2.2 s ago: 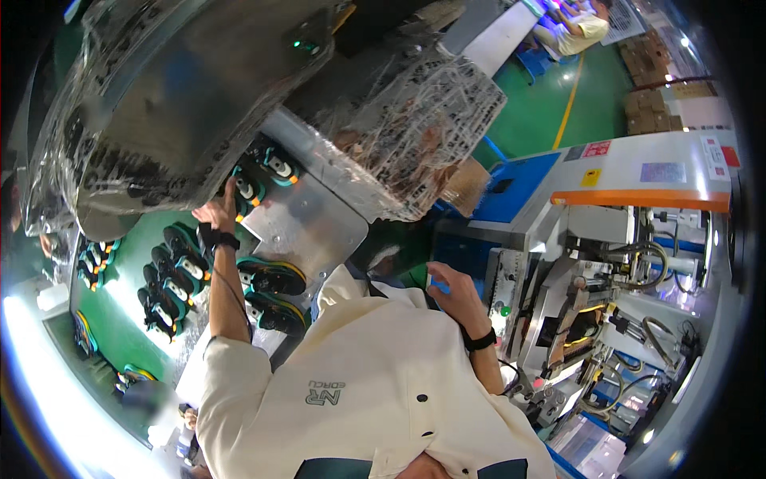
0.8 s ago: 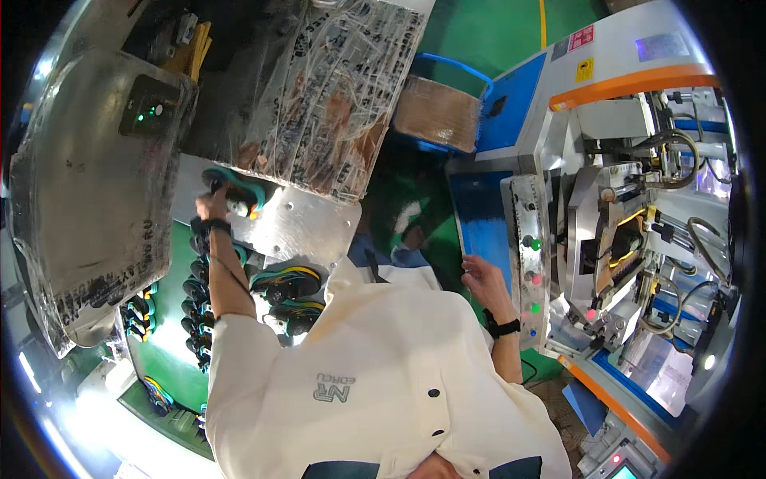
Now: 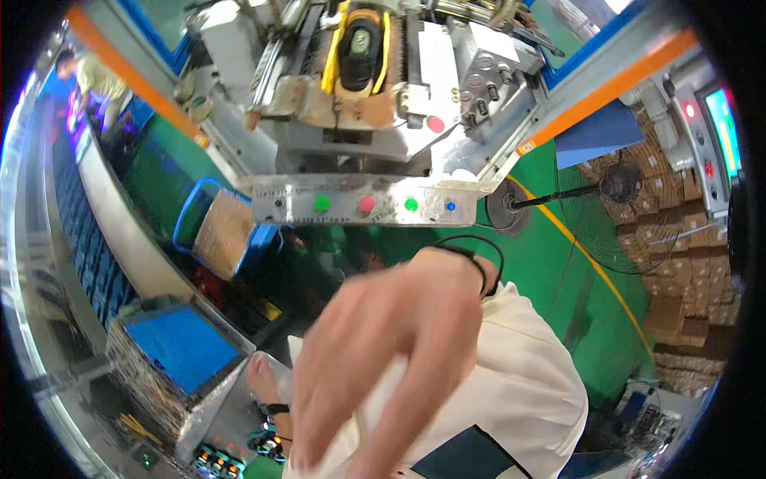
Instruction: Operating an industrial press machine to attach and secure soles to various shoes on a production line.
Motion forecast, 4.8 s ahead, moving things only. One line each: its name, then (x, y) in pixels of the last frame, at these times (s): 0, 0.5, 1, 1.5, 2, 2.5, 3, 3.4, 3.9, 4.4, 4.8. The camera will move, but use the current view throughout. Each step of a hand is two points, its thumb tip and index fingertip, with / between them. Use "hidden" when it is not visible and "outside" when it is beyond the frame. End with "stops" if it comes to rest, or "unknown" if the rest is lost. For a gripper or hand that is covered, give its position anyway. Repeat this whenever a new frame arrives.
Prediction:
white and navy sneaker: hidden hidden hidden hidden hidden hidden hidden hidden hidden (150, 370) (320, 109)
left hand: (267, 366)/(260, 363) (327, 253)/(316, 224) (324, 249)/(320, 215) (320, 248)/(314, 215) (290, 289)/(267, 271) (200, 404)/(178, 410) (190, 398)/(170, 400) (194, 394)/(173, 390) (190, 440)/(168, 421) (186, 365)/(196, 334) (311, 178)/(271, 133)
right hand: (402, 429)/(355, 462) outside outside outside outside outside unknown

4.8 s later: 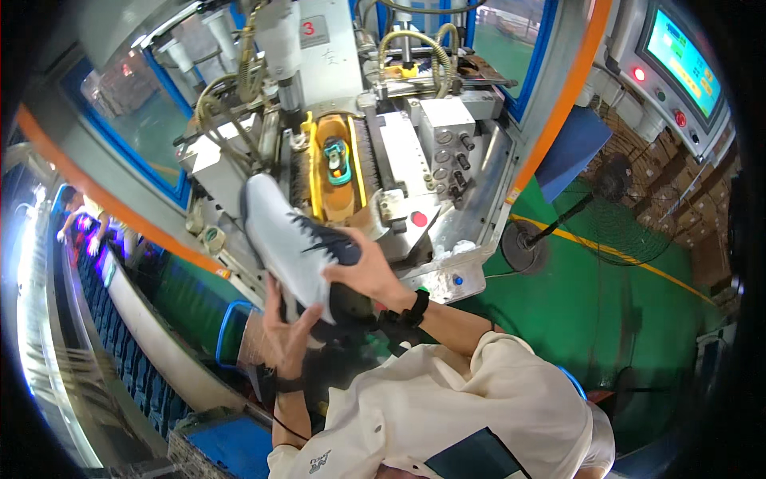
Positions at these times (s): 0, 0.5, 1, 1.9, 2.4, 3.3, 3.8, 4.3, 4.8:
white and navy sneaker: (302, 251) (426, 166) (367, 134) (329, 174) (329, 171) (329, 171) (329, 171) hidden hidden
black sneaker with teal sole: (337, 160) (336, 157) (316, 191) (230, 305) (239, 305) (274, 356) (305, 446) outside outside
left hand: (312, 308)/(271, 276) (343, 163)/(317, 160) (307, 206)/(308, 203) (248, 361)/(226, 350) (269, 365)/(242, 365) (296, 399)/(289, 394) (337, 438)/(333, 438) outside outside
right hand: (326, 277)/(332, 229) (434, 173)/(451, 154) (361, 119)/(382, 106) (314, 152)/(335, 132) (281, 23)/(289, 22) (289, 35)/(287, 31) (312, 32)/(312, 21) (214, 234)/(211, 231) (199, 412)/(187, 404)

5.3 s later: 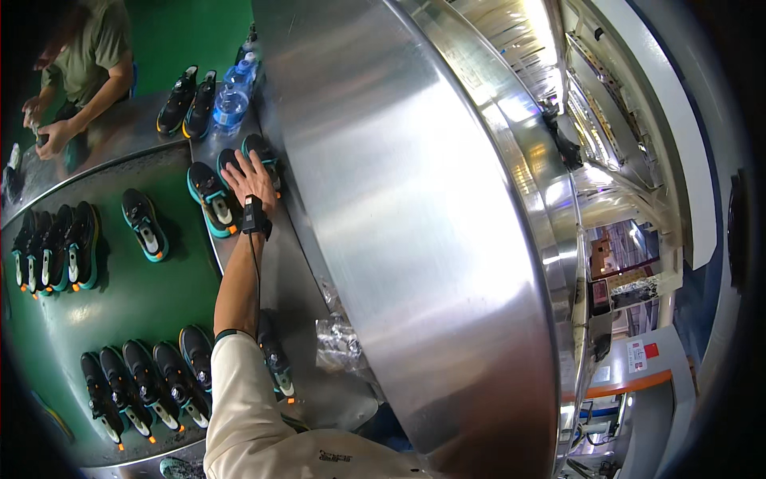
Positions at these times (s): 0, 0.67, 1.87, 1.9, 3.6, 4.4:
black sneaker with teal sole: (276, 359) (276, 359) (276, 359) (297, 353) hidden hidden
pair of black and teal sneakers: (225, 192) (163, 214) (133, 235) (133, 235) hidden hidden
left hand: (265, 184)/(249, 152) (181, 201)/(160, 184) (280, 310)/(255, 288) (298, 323)/(271, 300) outside/(432, 475) (426, 473)/(447, 471)
right hand: (489, 362)/(498, 351) (489, 364)/(500, 352) (508, 356)/(518, 345) (512, 357)/(523, 347) (590, 475)/(591, 474) (589, 477)/outside

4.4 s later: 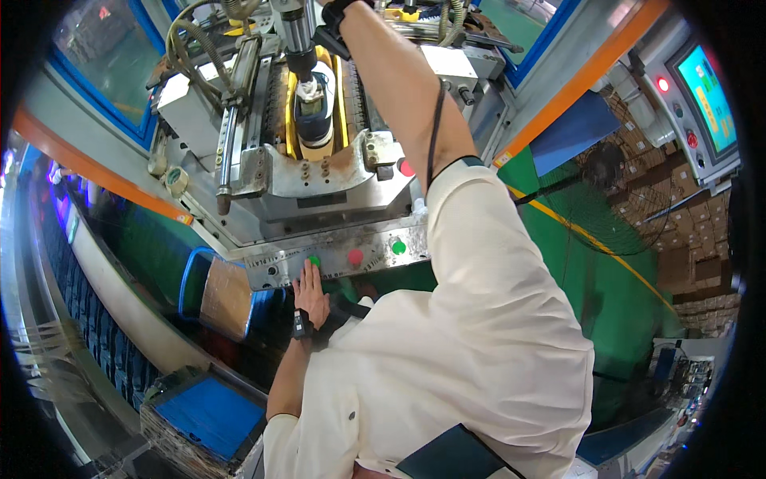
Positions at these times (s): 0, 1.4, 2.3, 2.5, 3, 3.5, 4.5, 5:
white and navy sneaker: hidden hidden (232, 49) hidden hidden hidden (337, 100) (335, 105)
left hand: (325, 295)/(313, 265) (239, 337)/(231, 317) (312, 272)/(319, 254) (319, 254)/(325, 243) (276, 316)/(280, 306) (280, 306)/(280, 302) (337, 111)/(315, 106) (331, 91)/(309, 91)
right hand: outside (225, 106)/(226, 103) (491, 108)/(482, 108) (493, 22)/(487, 20) outside outside (476, 191)/(472, 183) (360, 133)/(341, 144)

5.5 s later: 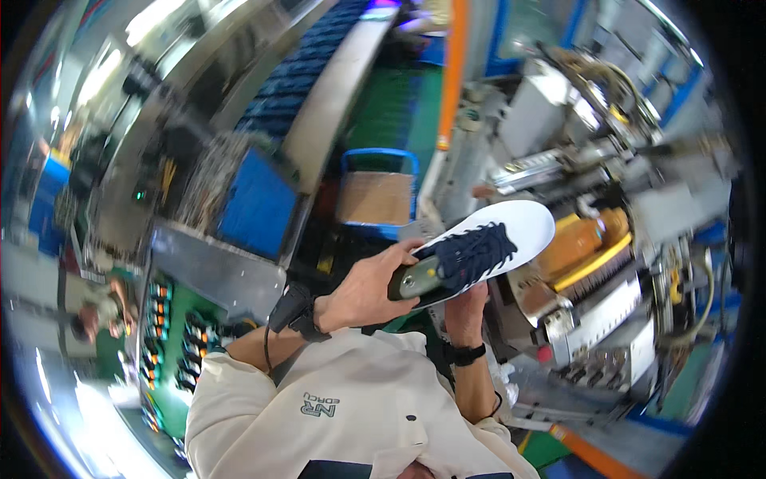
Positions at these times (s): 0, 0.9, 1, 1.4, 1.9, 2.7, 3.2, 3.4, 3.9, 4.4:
white and navy sneaker: (473, 254) (222, 301) (218, 288) (211, 262) (224, 258) (218, 254) stops
black sneaker with red accents: hidden hidden hidden (107, 166) (127, 145) (126, 135) (145, 131) (254, 132) (582, 282) (587, 237)
left hand: (415, 302)/(417, 256) (219, 304)/(226, 311) (213, 295)/(218, 303) (228, 258)/(214, 265) (235, 258)/(222, 265) (226, 262)/(223, 260) (151, 191)/(158, 165) (237, 177)/(250, 162) (501, 268)/(514, 249) (411, 204)/(416, 212)
right hand: (474, 272)/(462, 251) (305, 290)/(304, 291) (321, 274)/(320, 275) (288, 180)/(296, 176) (91, 181)/(90, 144) (95, 151)/(93, 126) (127, 164)/(128, 102) (245, 200)/(286, 113) (570, 293)/(600, 292) (595, 224)/(608, 236)

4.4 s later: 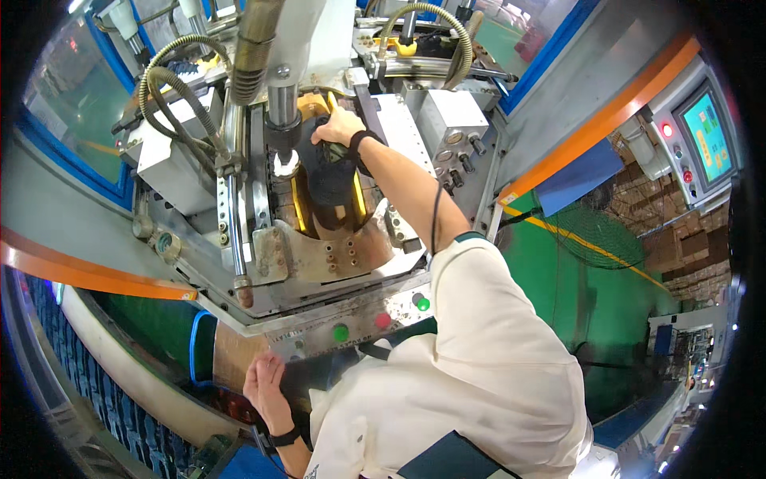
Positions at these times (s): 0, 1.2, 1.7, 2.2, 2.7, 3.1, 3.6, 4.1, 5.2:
left hand: (263, 362)/(270, 355) (297, 395)/(297, 391) (347, 357)/(326, 338) (353, 353)/(338, 333) (343, 405)/(319, 397) outside outside outside unknown
right hand: (315, 141)/(331, 127) outside outside outside outside (356, 4)/outside unknown

